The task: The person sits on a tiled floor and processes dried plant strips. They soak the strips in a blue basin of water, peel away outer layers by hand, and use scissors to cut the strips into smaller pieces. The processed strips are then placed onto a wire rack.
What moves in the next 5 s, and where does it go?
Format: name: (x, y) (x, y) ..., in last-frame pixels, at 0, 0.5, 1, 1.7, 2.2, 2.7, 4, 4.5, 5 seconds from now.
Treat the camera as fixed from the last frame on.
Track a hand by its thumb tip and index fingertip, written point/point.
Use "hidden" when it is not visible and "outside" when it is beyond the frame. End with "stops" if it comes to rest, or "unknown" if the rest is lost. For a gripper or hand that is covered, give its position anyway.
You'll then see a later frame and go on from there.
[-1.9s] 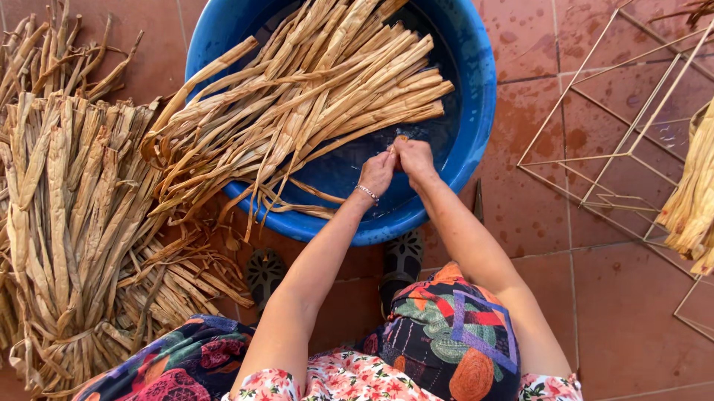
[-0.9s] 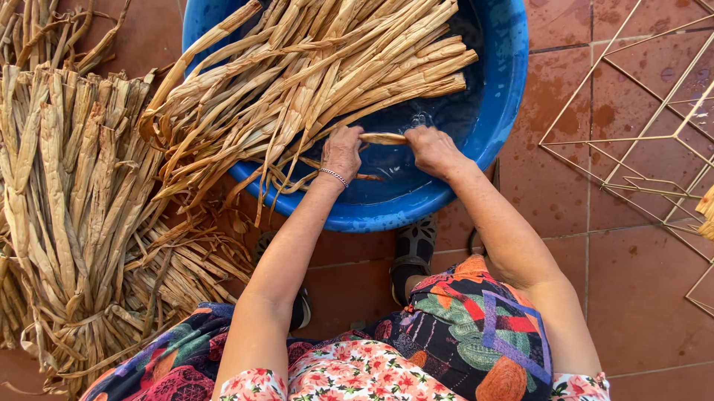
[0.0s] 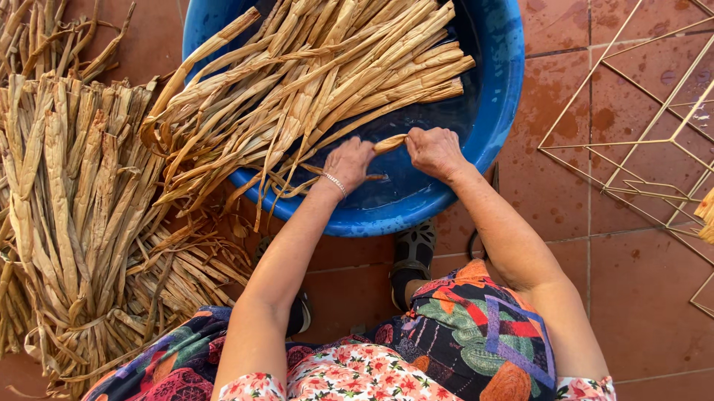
bunch of dried plant strips: (389, 144) (379, 154) (389, 155) (389, 156) (394, 150) (387, 150) (399, 149) (395, 161) (415, 142)
left hand: (378, 154)/(373, 150) (369, 141)/(366, 137) (388, 154)/(385, 164) (395, 154)/(392, 152) (383, 159)/(377, 154) (358, 162)/(357, 165) (394, 156)/(393, 156) (393, 147)/(398, 138) (413, 135)/(413, 132)
right hand: (403, 140)/(412, 145) (393, 159)/(395, 151) (398, 151)/(407, 154) (397, 157)/(403, 160) (407, 144)/(410, 140) (422, 137)/(424, 133) (426, 111)/(429, 104) (401, 119)/(405, 122) (424, 101)/(413, 115)

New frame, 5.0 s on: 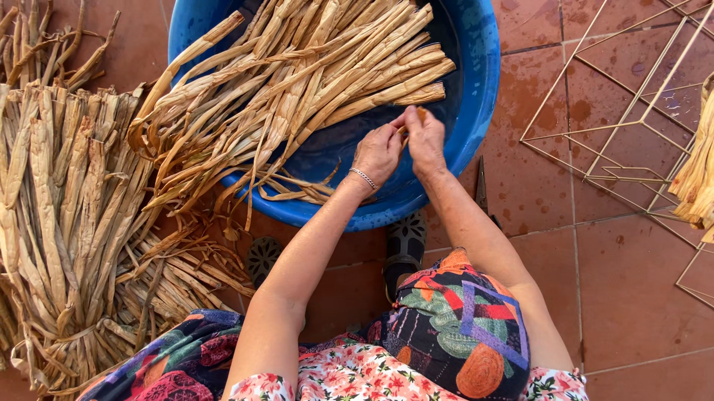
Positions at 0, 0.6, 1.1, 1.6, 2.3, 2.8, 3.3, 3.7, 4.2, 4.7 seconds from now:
bunch of dried plant strips: (403, 136) (445, 119) (452, 114) (386, 168) (402, 176) (430, 118) (452, 117) (451, 122) (473, 109) (363, 167)
left hand: (400, 129)/(400, 125) (406, 157)/(402, 160) (331, 174)/(326, 176) (351, 105)/(351, 93) (400, 131)/(399, 125) (427, 130)/(419, 139) (430, 147)/(424, 152) (424, 171)/(414, 177) (363, 192)/(358, 196) (356, 119)/(358, 105)
right hand: (410, 95)/(400, 109) (571, 8)/(543, 20) outside (370, 123)/(372, 118) (405, 107)/(398, 107) (447, 65)/(438, 73) (517, 30)/(511, 31) (558, 31)/(557, 25) outside (364, 129)/(360, 126)

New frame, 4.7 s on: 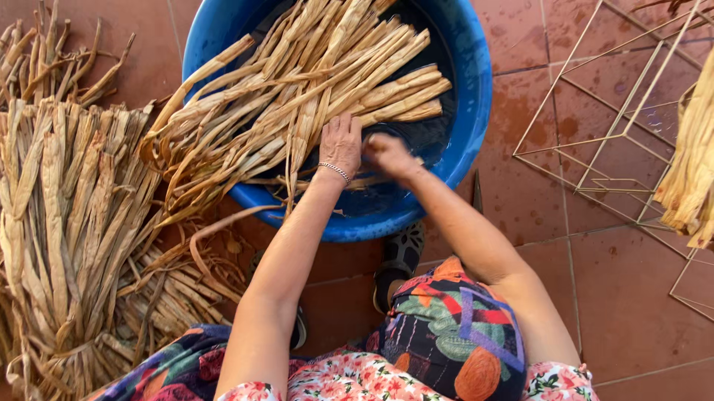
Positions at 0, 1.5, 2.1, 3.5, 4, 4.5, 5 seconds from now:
bunch of dried plant strips: (363, 182) (413, 134) (409, 171) (387, 158) (390, 164) (393, 170) (387, 168)
left hand: (355, 135)/(357, 122) (421, 124)/(413, 140) (388, 133)/(384, 144) (368, 162)/(362, 155) (372, 165)/(368, 169) (387, 174)/(386, 154) (379, 153)/(376, 149)
right hand: (363, 145)/(359, 142) (424, 102)/(407, 108) (415, 106)/(409, 103) (396, 148)/(391, 138) (400, 152)/(395, 147) (393, 162)/(391, 153) (390, 159)/(383, 153)

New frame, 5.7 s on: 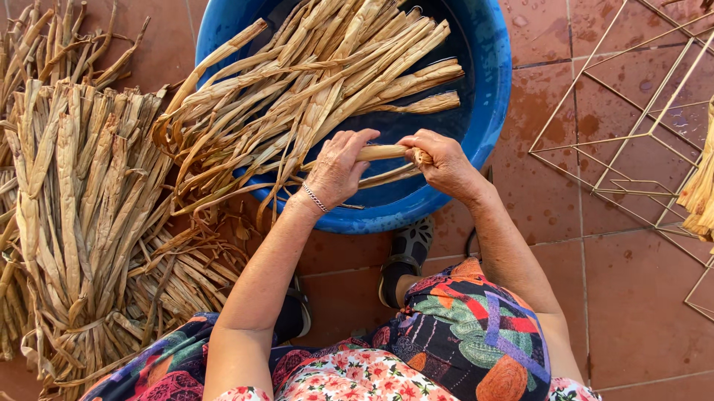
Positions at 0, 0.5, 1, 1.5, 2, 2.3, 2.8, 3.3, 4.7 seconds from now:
bunch of dried plant strips: (387, 155) (392, 154) (390, 156) (396, 163) (397, 168) (392, 171) (406, 148) (385, 158) (392, 169)
left hand: (367, 162)/(375, 134) (364, 148)/(363, 144) (362, 148)/(356, 135) (382, 166)/(381, 157) (390, 173)/(389, 155) (385, 161)/(381, 160) (351, 153)/(351, 145) (357, 146)/(357, 140) (382, 171)/(385, 154)
right hand: (407, 152)/(398, 142) (412, 151)/(410, 153) (400, 159)/(400, 151) (402, 151)/(403, 147) (395, 162)/(395, 155) (394, 162)/(390, 156) (426, 120)/(423, 104) (398, 155)/(392, 151) (389, 160)/(389, 156)

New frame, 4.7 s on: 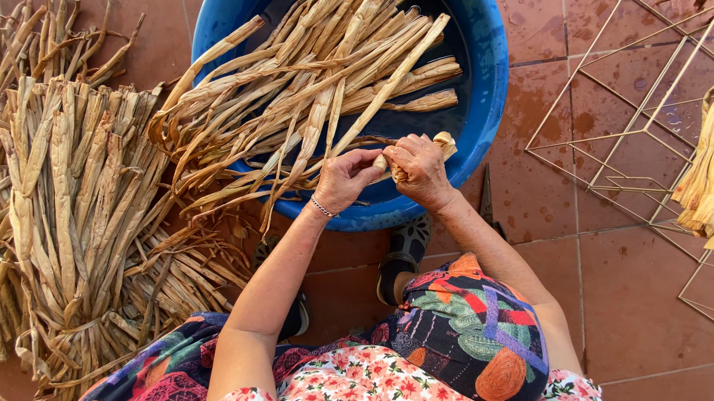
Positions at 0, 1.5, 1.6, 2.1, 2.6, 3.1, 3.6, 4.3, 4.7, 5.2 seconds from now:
bunch of dried plant strips: (389, 167) (409, 171) (406, 170) (431, 145) (401, 179) (421, 167) (388, 170) (388, 170) (386, 161) (392, 154)
left hand: (380, 169)/(382, 152) (382, 130)/(381, 134) (396, 131)/(396, 133) (407, 163)/(397, 164) (380, 143)/(369, 135) (377, 147)/(375, 136) (346, 148)/(348, 141) (357, 138)/(358, 130) (358, 134)/(358, 129) (364, 141)/(364, 137)
right hand: (386, 158)/(386, 154) (418, 110)/(412, 111) (401, 111)/(396, 109) (501, 56)/(479, 73) (376, 124)/(384, 119) (450, 85)/(450, 78) (405, 122)/(404, 111) (399, 148)/(394, 146) (394, 154)/(389, 149) (403, 139)/(399, 137)

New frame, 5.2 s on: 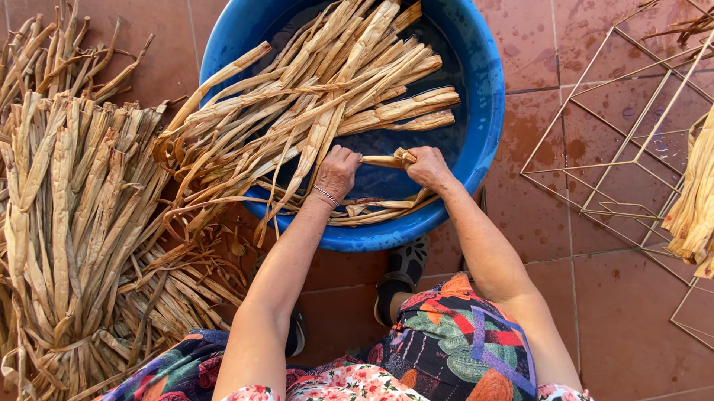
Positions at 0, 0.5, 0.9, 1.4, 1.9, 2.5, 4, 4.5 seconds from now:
bunch of dried plant strips: (390, 173) (391, 171) (392, 170) (393, 173) (393, 174) (409, 176) (419, 184) (384, 198)
left hand: (363, 159)/(363, 156) (364, 152)/(362, 155) (363, 156)/(359, 152) (386, 177)/(381, 160) (386, 170)/(385, 160) (376, 157)/(375, 147) (382, 167)/(380, 163) (349, 158)/(352, 151)
right hand: (402, 158)/(397, 157) (392, 160)/(387, 156) (386, 161)/(388, 161) (388, 162)/(388, 157) (384, 167)/(384, 162) (407, 125)/(396, 131) (436, 122)/(441, 120) (403, 164)/(392, 153)

